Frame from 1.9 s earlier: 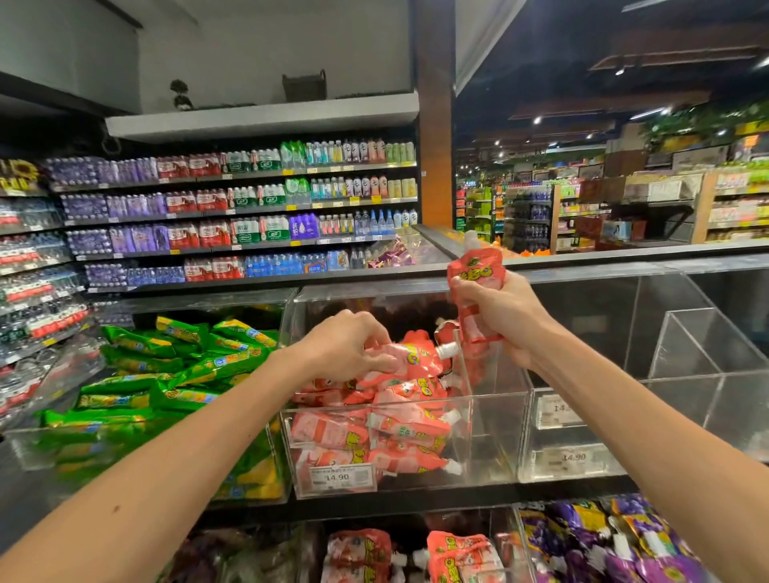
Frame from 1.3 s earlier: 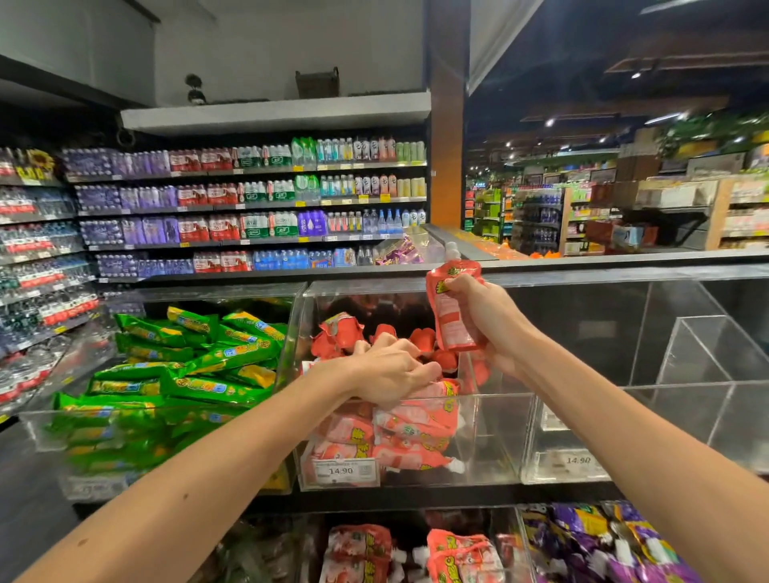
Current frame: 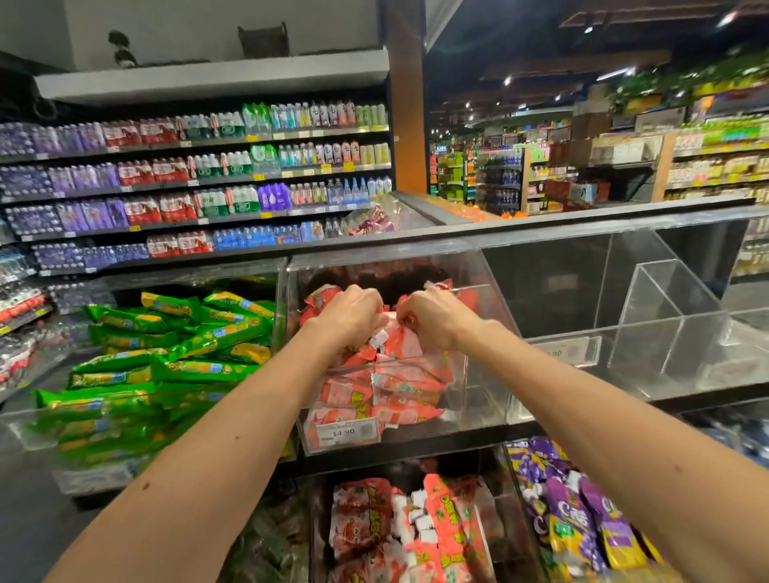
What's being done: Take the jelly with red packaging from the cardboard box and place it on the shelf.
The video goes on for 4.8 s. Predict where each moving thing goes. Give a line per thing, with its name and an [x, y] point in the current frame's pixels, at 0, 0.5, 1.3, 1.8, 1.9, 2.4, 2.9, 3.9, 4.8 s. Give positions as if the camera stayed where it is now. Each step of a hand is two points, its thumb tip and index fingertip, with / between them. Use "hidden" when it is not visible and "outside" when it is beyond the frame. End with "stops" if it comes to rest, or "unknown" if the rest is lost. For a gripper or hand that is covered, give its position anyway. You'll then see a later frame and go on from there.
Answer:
red jelly pouch: [389, 327] [433, 340] hidden hidden hidden hidden hidden hidden hidden
left hand: [384, 316]/[374, 326] [420, 366]/[420, 339] outside outside outside outside outside outside outside
right hand: [420, 324]/[405, 330] [474, 398]/[467, 357] unknown

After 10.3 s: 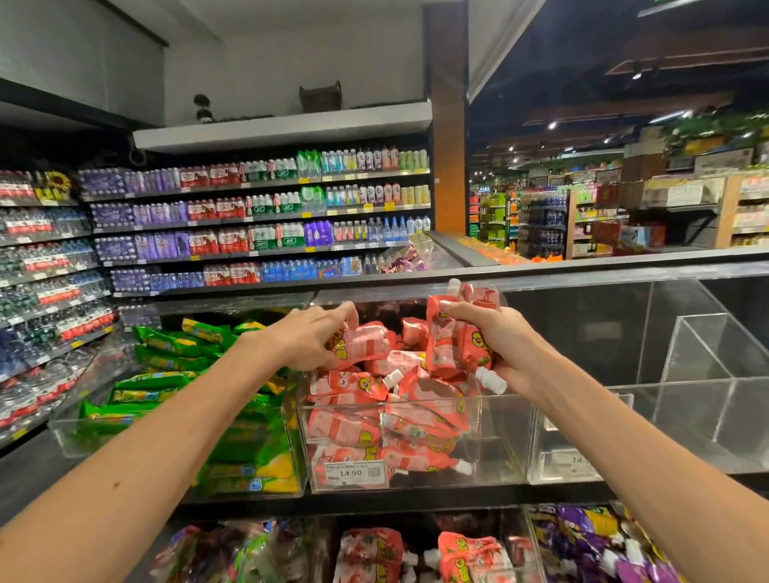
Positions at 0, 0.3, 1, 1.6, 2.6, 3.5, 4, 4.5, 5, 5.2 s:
red jelly pouch: [363, 344] [372, 356] [374, 366] [374, 366] [374, 366] [374, 366] hidden hidden hidden hidden
red jelly pouch: [442, 337] [437, 341] [424, 352] [382, 329] [387, 334] [388, 343] hidden hidden hidden hidden
red jelly pouch: [478, 332] [472, 336] [461, 341] [454, 330] [466, 346] [432, 305] [430, 335] [430, 334] hidden hidden
left hand: [343, 362]/[354, 329] [322, 359]/[360, 342] [367, 339]/[392, 306] [395, 341]/[389, 307] [388, 335]/[372, 336] [432, 299]/[428, 300] [428, 334]/[418, 321] [426, 332]/[420, 318] outside outside
right hand: [439, 309]/[439, 316] [434, 315]/[433, 321] [425, 320]/[419, 332] [419, 305]/[409, 315] [426, 325]/[423, 332] [417, 330]/[427, 291] [433, 332]/[435, 325] [439, 332]/[438, 321] outside outside

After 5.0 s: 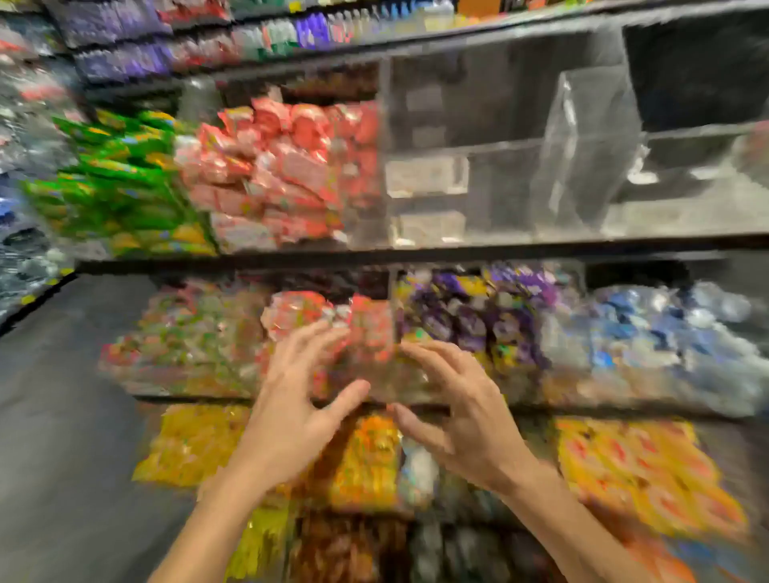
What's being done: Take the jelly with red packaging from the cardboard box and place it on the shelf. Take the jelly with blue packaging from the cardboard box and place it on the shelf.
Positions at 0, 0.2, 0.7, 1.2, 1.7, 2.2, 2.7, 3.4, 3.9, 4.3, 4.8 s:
left hand: [367, 387]/[358, 334] [563, 537]/[542, 465] outside outside outside outside outside outside outside outside outside
right hand: [390, 406]/[396, 348] outside/[600, 498] outside outside outside outside outside outside outside outside outside

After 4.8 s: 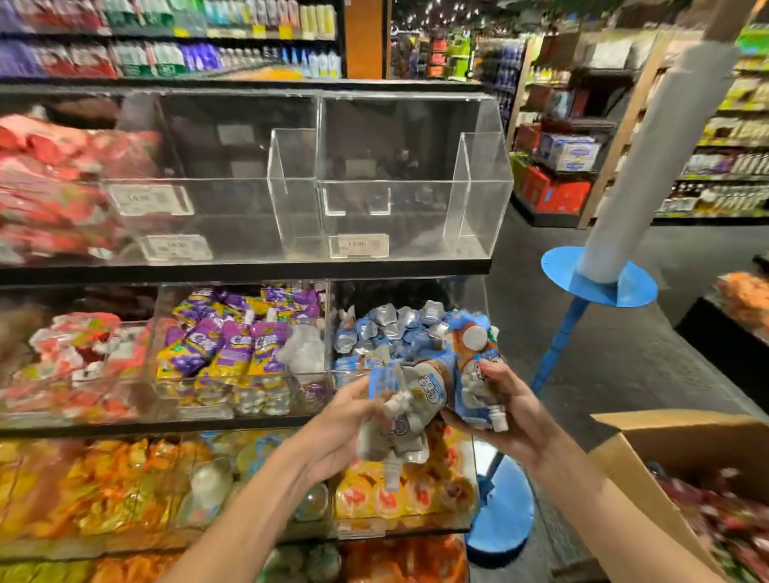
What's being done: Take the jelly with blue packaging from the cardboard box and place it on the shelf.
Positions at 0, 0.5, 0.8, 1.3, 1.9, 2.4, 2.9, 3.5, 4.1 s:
blue and white jelly pouch: [382, 409] [401, 312] [376, 313] [349, 302] [352, 306] stops
blue and white jelly pouch: [424, 391] [447, 335] [442, 326] [434, 330] [433, 320] [418, 320] [460, 297] [465, 305] hidden
blue and white jelly pouch: [476, 367] [482, 314] [471, 306] [472, 316] [471, 310] [486, 315] [521, 327] [511, 324] [428, 330]
blue and white jelly pouch: hidden hidden hidden [490, 301] [493, 294] [512, 300] [547, 309] [540, 310] [462, 322]
left hand: [399, 415]/[406, 383] [390, 300]/[384, 295] [370, 329]/[372, 304] [352, 327]/[362, 297] [415, 295]/[418, 298] [425, 326]/[432, 302] [442, 318]/[466, 292] [456, 316]/[466, 291] [429, 319]/[426, 316]
right hand: [476, 376]/[443, 364] [489, 312]/[453, 319] [477, 304]/[447, 314] [476, 314]/[451, 320] [468, 302]/[453, 311] [486, 313]/[474, 312] [516, 318]/[506, 318] [512, 323]/[501, 323] [435, 339]/[438, 332]

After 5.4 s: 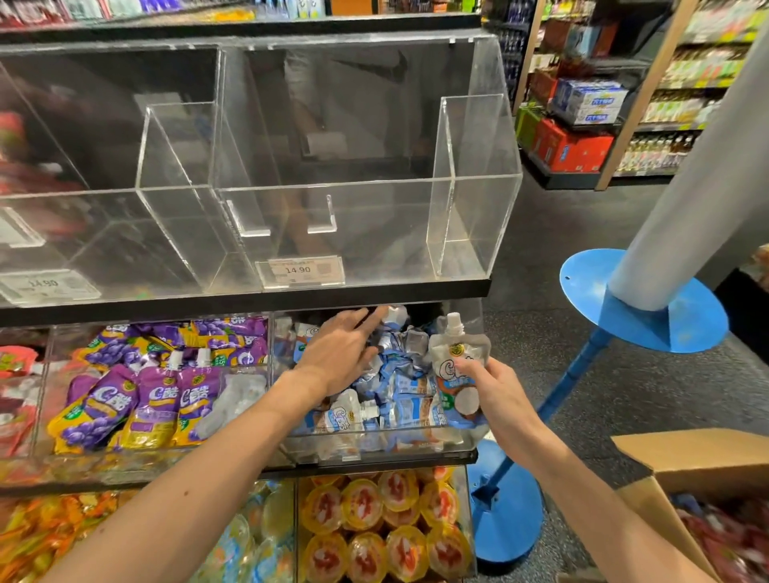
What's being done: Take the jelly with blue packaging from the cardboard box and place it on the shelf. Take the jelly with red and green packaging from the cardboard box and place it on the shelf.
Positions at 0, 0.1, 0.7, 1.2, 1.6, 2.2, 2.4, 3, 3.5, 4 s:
blue and white jelly pouch: [387, 320] [403, 318] [403, 318] [403, 318] hidden hidden hidden hidden hidden hidden
blue and white jelly pouch: [458, 375] [447, 371] [346, 381] [341, 405] hidden hidden hidden hidden hidden hidden
left hand: [377, 341]/[381, 300] [373, 345]/[376, 318] [323, 382]/[332, 354] [320, 402]/[328, 380] [474, 384]/[473, 375] outside outside outside outside outside/[740, 572]
right hand: [454, 357]/[443, 358] [442, 355]/[431, 357] [360, 363]/[370, 350] [359, 395]/[359, 385] [502, 421]/[503, 404] outside outside outside outside outside

